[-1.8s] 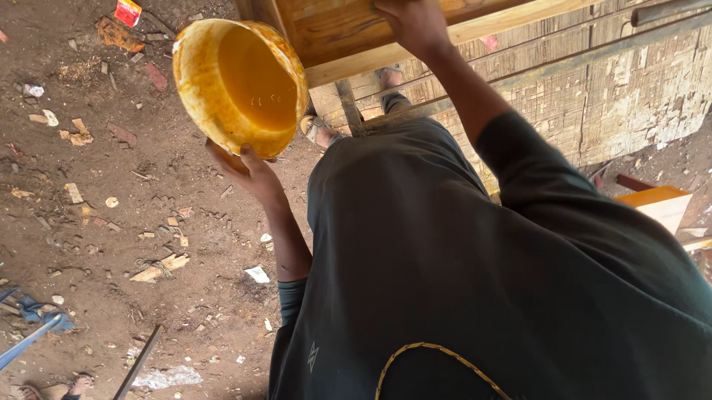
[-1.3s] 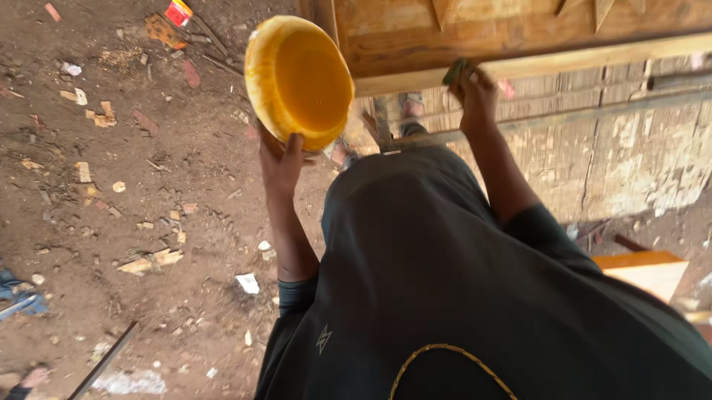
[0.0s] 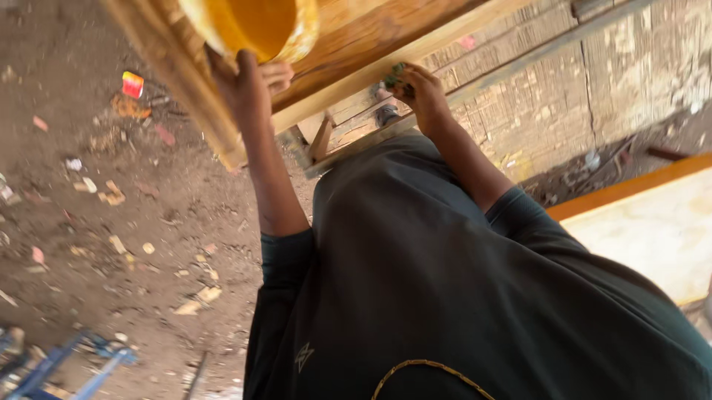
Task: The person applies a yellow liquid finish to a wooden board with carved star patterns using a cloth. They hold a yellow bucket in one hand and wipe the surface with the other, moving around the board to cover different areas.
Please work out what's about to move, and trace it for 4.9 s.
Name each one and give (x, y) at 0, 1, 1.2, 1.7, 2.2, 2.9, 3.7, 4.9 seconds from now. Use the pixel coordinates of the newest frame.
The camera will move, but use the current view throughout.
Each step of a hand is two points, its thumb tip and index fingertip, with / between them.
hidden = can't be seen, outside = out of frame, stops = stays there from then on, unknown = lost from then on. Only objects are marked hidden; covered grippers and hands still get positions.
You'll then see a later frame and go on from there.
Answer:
yellow-stained plastic bucket: (251, 24) (269, 29) (263, 44) (247, 84) stops
small green cloth: (397, 79) (367, 75) (360, 74) hidden hidden hidden hidden (267, 131)
left hand: (248, 59)/(210, 41) (245, 66)/(218, 68) (203, 137)/(180, 138) (301, 279)/(297, 286) (257, 257)/(253, 259) (313, 271)/(319, 271) (298, 267)/(305, 263) (297, 266)/(303, 261)
right hand: (408, 73)/(400, 65) (488, 22)/(476, 11) (362, 90)/(357, 83) (253, 151)/(230, 147) (232, 148)/(222, 152) (248, 158)/(235, 164) (270, 151)/(259, 157) (266, 129)/(263, 121)

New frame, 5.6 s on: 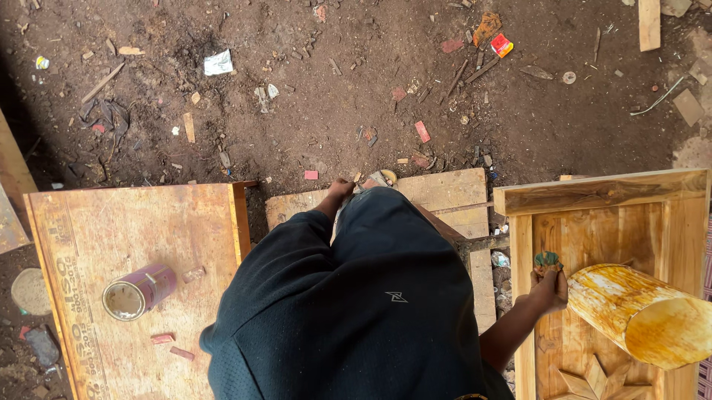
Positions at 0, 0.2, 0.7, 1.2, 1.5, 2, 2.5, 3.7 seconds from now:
small green cloth: (546, 263) (547, 257) (522, 252) (513, 240) (505, 230) (512, 216) (539, 240) (534, 231)
left hand: (358, 181)/(351, 183) (359, 178)/(351, 179) (344, 91)/(365, 107) (335, 71)/(346, 88) (354, 99)/(349, 93) (336, 53)/outside (255, 150)/(342, 86) (390, 119)/(412, 128)
right hand: (555, 267)/(556, 264) (557, 261)/(559, 258) (533, 260)/(536, 260) (520, 246)/(523, 244) (513, 236)/(516, 235) (522, 222)/(523, 221) (548, 234)/(552, 233) (535, 233)/(549, 225)

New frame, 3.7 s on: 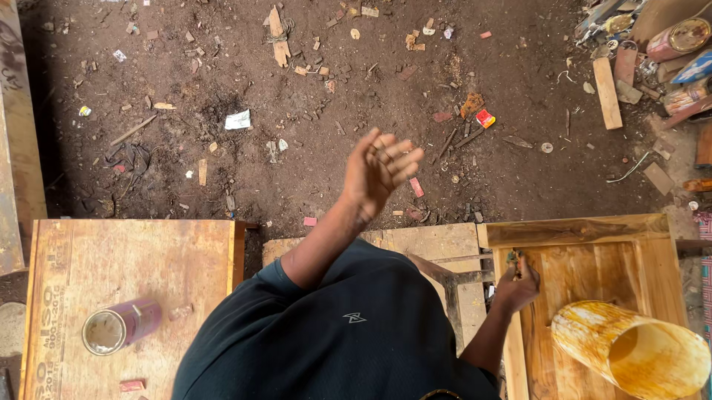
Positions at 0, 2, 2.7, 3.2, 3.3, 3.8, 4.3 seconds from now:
small green cloth: (514, 261) (514, 247) (512, 245) (517, 248) (516, 246) (516, 252) (521, 257)
left hand: (376, 128)/(394, 140) (304, 199)/(306, 203) (324, 161)/(324, 170) (307, 181)/(305, 189) (307, 179)/(305, 188) (327, 154)/(322, 161) (357, 131)/(353, 139)
right hand: (515, 263)/(527, 255) (511, 244)/(520, 239) (509, 240)/(517, 234) (509, 239)/(530, 241) (509, 239)/(524, 240) (512, 239)/(524, 243) (517, 256)/(523, 254)

